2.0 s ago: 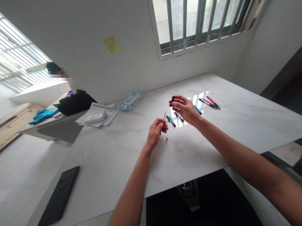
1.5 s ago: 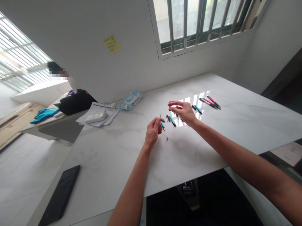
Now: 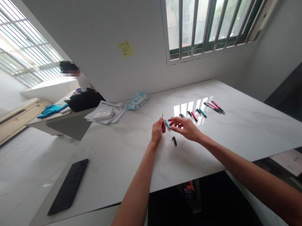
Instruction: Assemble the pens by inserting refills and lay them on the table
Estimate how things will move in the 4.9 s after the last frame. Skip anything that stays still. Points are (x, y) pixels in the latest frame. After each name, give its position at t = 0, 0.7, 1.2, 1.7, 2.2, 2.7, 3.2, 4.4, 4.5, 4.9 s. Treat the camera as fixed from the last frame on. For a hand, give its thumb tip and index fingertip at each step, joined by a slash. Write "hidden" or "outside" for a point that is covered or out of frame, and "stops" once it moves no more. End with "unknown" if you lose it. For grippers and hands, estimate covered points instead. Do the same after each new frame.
red pen barrel: hidden (166, 128) (157, 123) (154, 123) (158, 124) (163, 142) (164, 143) (178, 131) stops
thin pen refill: (163, 117) (174, 112) (171, 128) (176, 137) (182, 145) (181, 149) stops
left hand: (163, 117)/(164, 127) (168, 120)/(169, 129) (167, 120)/(165, 117) (163, 119)/(161, 120) (163, 123)/(162, 124) (167, 143)/(167, 145) (168, 143)/(169, 144) (172, 130)/(170, 129) (174, 131)/(171, 131) (178, 133)/(175, 133)
right hand: (171, 128)/(167, 122) (176, 109)/(175, 111) (169, 122)/(168, 122) (176, 132)/(174, 131) (183, 138)/(179, 138) (179, 140)/(178, 141) (179, 140)/(178, 141) (178, 134)/(180, 132) (179, 132)/(180, 131) (181, 130)/(181, 128)

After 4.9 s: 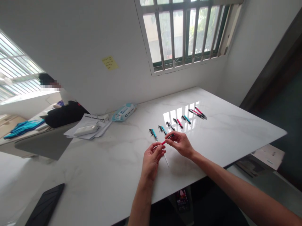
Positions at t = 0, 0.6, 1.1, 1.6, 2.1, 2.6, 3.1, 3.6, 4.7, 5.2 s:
red pen barrel: (165, 142) (166, 142) (168, 145) (168, 147) (167, 150) (167, 152) (166, 154) (165, 154) stops
red pen: (201, 112) (201, 112) (201, 112) (201, 112) (201, 112) (201, 112) (201, 112) (201, 112) (200, 111) (203, 104)
left hand: (163, 144)/(161, 144) (160, 145)/(158, 147) (152, 152)/(152, 151) (151, 154)/(154, 152) (151, 153)/(152, 153) (156, 154)/(154, 153) (160, 158)/(160, 158) (160, 158)/(159, 151) (153, 156)/(151, 146) (151, 135)/(153, 131)
right hand: (165, 141)/(166, 139) (168, 140)/(168, 141) (169, 147)/(169, 146) (167, 148)/(169, 148) (168, 149)/(165, 149) (166, 149)/(165, 149) (168, 152)/(165, 149) (166, 153)/(164, 149) (200, 112)/(203, 112) (206, 105)/(206, 105)

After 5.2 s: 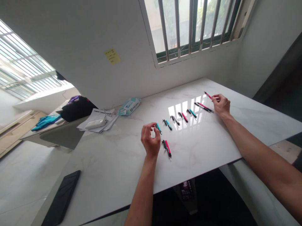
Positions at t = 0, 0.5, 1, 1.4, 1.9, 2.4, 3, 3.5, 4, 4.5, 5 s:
red pen: (209, 97) (161, 124) (163, 128) (164, 129) (164, 129) (161, 130) (157, 129) (156, 131) (159, 132) (157, 129) (160, 125)
small metal pen tip: hidden hidden hidden hidden hidden hidden (173, 118) (171, 132) (176, 137) stops
left hand: (154, 128)/(156, 125) (164, 131)/(163, 123) (163, 131)/(163, 125) (164, 131)/(164, 129) (162, 130)/(163, 129) (158, 129)/(161, 130) (159, 131)/(160, 127) (160, 131)/(160, 126) (163, 131)/(164, 130) (158, 131)/(161, 133) (157, 131)/(159, 133)
right hand: (213, 97)/(213, 98) (160, 127)/(163, 125) (165, 119)/(175, 126) (165, 119)/(174, 124) (164, 122)/(173, 125) (166, 126)/(164, 122) (173, 121)/(174, 119) (176, 137)/(172, 135) (157, 124)/(170, 128) (160, 129)/(159, 125) (160, 128)/(158, 123)

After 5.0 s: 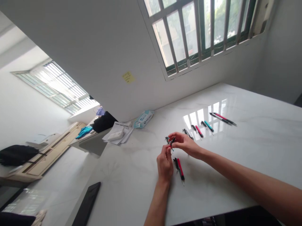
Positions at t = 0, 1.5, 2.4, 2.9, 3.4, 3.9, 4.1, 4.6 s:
black pen grip section: (173, 140) (170, 141) (195, 144) (195, 154) stops
right hand: (172, 145)/(170, 139) (167, 145)/(168, 140) (191, 147)/(190, 141) (194, 153)/(195, 147) (200, 162)/(193, 153) (196, 163)/(191, 151) (175, 148)/(177, 142) (166, 141)/(165, 143)

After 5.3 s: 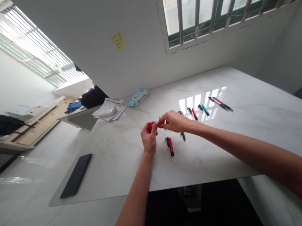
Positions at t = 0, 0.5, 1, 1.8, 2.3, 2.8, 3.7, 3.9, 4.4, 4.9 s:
red pen: (151, 127) (150, 130) (170, 135) (179, 134) (179, 137) (176, 133) (163, 122) (164, 121) (169, 113) (179, 121)
thin pen refill: (165, 129) (192, 132) (196, 139) (192, 143) (192, 145) (187, 144) stops
left hand: (156, 123)/(156, 124) (157, 124)/(156, 124) (174, 134)/(175, 134) (179, 135)/(179, 135) (178, 138)/(179, 137) (179, 135)/(178, 136) (160, 117)/(155, 112) (159, 118)/(157, 116) (169, 122)/(167, 122) (171, 124)/(168, 123)
right hand: (160, 126)/(159, 128) (185, 128)/(178, 125) (192, 134)/(193, 133) (195, 136)/(196, 136) (192, 141)/(192, 138) (190, 141)/(191, 138) (163, 125)/(166, 121) (168, 125)/(166, 121) (170, 112)/(169, 109) (186, 125)/(186, 121)

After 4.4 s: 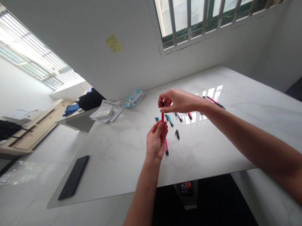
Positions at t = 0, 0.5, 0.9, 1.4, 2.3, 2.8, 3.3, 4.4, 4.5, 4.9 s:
red pen: (163, 114) (173, 121) (189, 130) (187, 136) (184, 137) (183, 139) (180, 139) stops
black pen: (212, 103) (212, 103) (212, 103) (212, 103) (212, 103) (212, 103) (212, 103) (168, 120) (168, 120) (169, 123)
left hand: (163, 122)/(161, 122) (165, 124)/(162, 123) (176, 134)/(177, 132) (176, 139)/(178, 139) (176, 143)/(180, 141) (175, 142)/(178, 140) (165, 129)/(165, 130) (165, 125)/(167, 118) (165, 124)/(168, 120) (167, 126)/(171, 129)
right hand: (162, 113)/(162, 110) (179, 125)/(178, 121) (188, 131)/(186, 130) (186, 137)/(187, 136) (188, 142)/(188, 136) (182, 140)/(179, 136) (187, 114)/(192, 117) (164, 117)/(172, 122) (163, 118)/(169, 120) (163, 123)/(167, 120)

